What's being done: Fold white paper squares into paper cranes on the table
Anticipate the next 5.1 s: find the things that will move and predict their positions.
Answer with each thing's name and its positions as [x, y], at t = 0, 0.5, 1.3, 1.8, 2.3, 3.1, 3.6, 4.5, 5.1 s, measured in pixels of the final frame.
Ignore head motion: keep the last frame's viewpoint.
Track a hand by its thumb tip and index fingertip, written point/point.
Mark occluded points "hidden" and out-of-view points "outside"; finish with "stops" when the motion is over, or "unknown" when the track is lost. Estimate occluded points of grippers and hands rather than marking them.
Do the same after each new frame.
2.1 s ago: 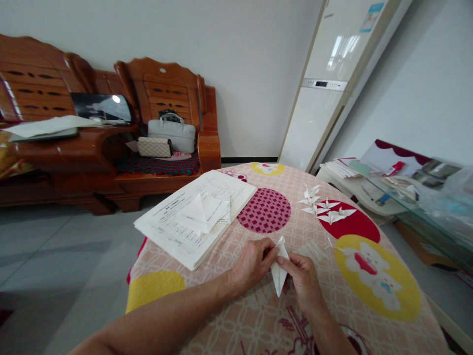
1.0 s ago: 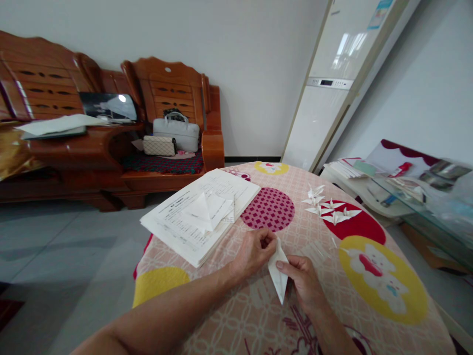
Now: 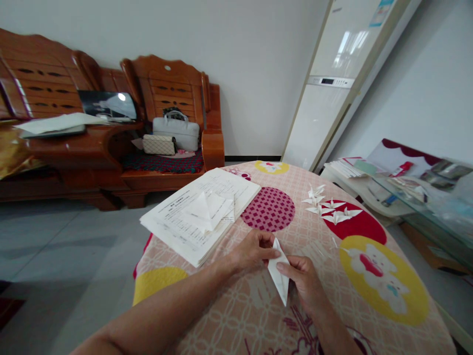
partly folded white paper crane: [279, 270] [278, 276] [279, 274] [275, 271] [275, 271] [275, 270] [275, 274] [276, 270] [276, 261]
left hand: [284, 257]/[279, 256] [273, 257]/[279, 257] [279, 251]/[276, 257] [282, 257]/[275, 261] [279, 247]/[269, 255] [284, 250]/[272, 257] [280, 245]/[270, 255] [280, 240]/[270, 259] [277, 233]/[271, 254]

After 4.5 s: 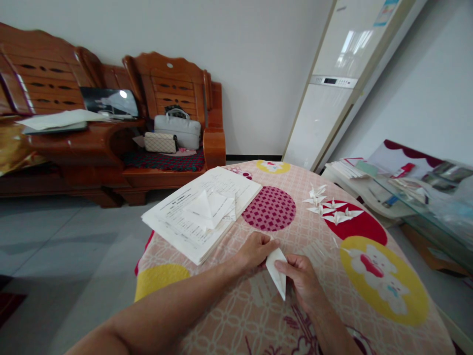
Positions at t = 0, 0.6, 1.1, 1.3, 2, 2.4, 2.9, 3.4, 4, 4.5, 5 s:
partly folded white paper crane: [277, 269] [277, 260] [284, 250] [277, 249] [275, 253] [277, 258] [278, 260] [280, 259] [278, 253] [278, 254] [277, 261]
left hand: [281, 240]/[271, 258] [278, 232]/[272, 253] [279, 232]/[281, 251] [279, 234]/[281, 245] [276, 246]/[277, 240] [272, 254]/[276, 245] [271, 255]/[276, 246] [275, 256]/[280, 249] [274, 249]/[279, 242] [268, 248]/[278, 243] [269, 256]/[279, 255]
right hand: [276, 264]/[274, 271] [278, 261]/[277, 269] [289, 257]/[292, 272] [288, 256]/[285, 267] [286, 257]/[284, 247] [286, 254]/[282, 251] [289, 256]/[281, 255] [293, 254]/[284, 255] [295, 259]/[286, 249] [294, 262]/[283, 250] [286, 260]/[284, 258]

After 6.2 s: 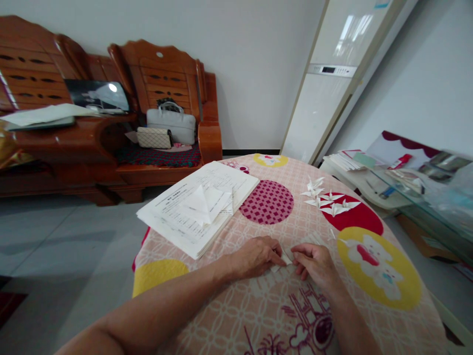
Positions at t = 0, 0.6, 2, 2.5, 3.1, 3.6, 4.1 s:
partly folded white paper crane: [284, 259] [284, 259] [282, 259] [280, 262] [277, 262] [273, 260] [274, 255]
left hand: [276, 265]/[287, 269] [278, 266]/[288, 267] [275, 261]/[288, 251] [275, 256]/[291, 253] [271, 252]/[281, 256] [269, 248]/[276, 249] [265, 255]/[271, 249]
right hand: [295, 254]/[291, 252] [293, 254]/[291, 254] [293, 256]/[295, 261] [287, 255]/[290, 261] [289, 247]/[285, 251] [281, 256]/[274, 258] [280, 259]/[272, 263]

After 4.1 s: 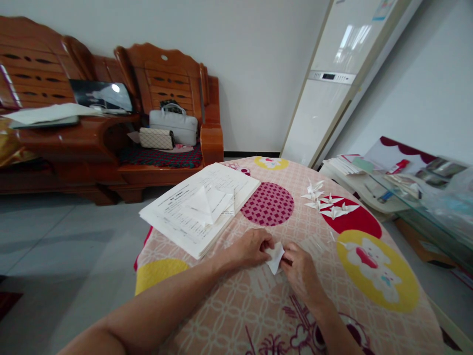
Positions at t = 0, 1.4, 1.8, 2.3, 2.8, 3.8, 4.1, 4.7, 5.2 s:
left hand: [266, 257]/[272, 251] [264, 253]/[270, 250] [263, 253]/[270, 253] [264, 255]/[269, 260] [264, 254]/[269, 261] [262, 260]/[267, 266] [262, 261]/[268, 268] [263, 254]/[269, 257] [274, 251]/[277, 237]
right hand: [281, 260]/[273, 265] [276, 258]/[272, 264] [277, 259]/[271, 264] [282, 253]/[281, 263] [280, 249]/[285, 263] [278, 275]/[272, 274] [276, 273]/[273, 274] [271, 261]/[269, 263] [276, 260]/[272, 263]

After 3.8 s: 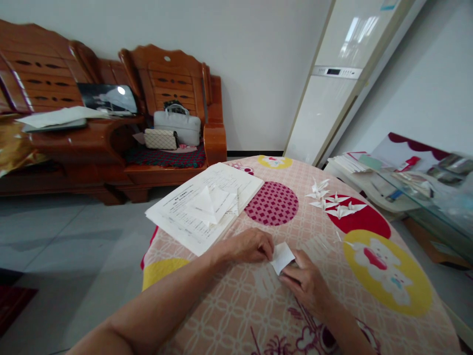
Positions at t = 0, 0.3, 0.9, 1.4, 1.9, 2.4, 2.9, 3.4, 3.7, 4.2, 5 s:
partly folded white paper crane: [282, 257] [282, 256] [275, 253] [276, 248] [280, 247] [280, 248] [278, 246] [276, 244] [275, 243] [275, 251] [277, 254]
left hand: [267, 260]/[272, 266] [266, 261]/[273, 268] [268, 254]/[274, 256] [279, 251]/[282, 237] [276, 251]/[282, 231] [279, 253]/[280, 229] [279, 251]/[279, 229] [276, 250]/[279, 228] [275, 249]/[280, 234] [269, 246]/[277, 240] [274, 244]/[277, 247]
right hand: [283, 276]/[277, 274] [281, 274]/[278, 274] [276, 261]/[274, 263] [281, 260]/[277, 263] [286, 246]/[278, 240] [288, 249]/[276, 245] [285, 248]/[277, 246] [283, 245]/[280, 248] [282, 246]/[275, 247] [283, 248]/[272, 244] [287, 259]/[280, 263]

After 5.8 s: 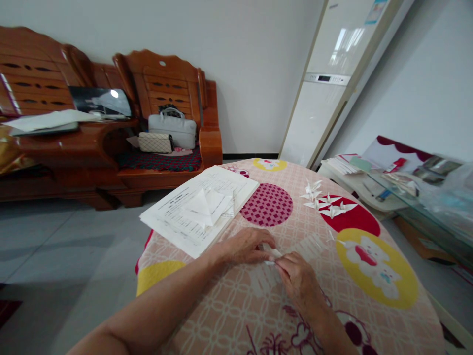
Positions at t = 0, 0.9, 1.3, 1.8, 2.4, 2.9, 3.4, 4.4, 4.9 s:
left hand: [274, 258]/[277, 251] [270, 260]/[272, 252] [262, 258]/[274, 260] [263, 262]/[270, 263] [267, 258]/[267, 260] [263, 253]/[264, 257] [264, 254]/[262, 256] [261, 240]/[258, 244] [258, 250]/[263, 242]
right hand: [279, 264]/[274, 272] [279, 262]/[273, 262] [279, 263]/[275, 270] [279, 265]/[274, 270] [279, 263]/[275, 271] [278, 262]/[276, 270] [279, 259]/[272, 255] [278, 265]/[268, 252] [272, 263]/[268, 252]

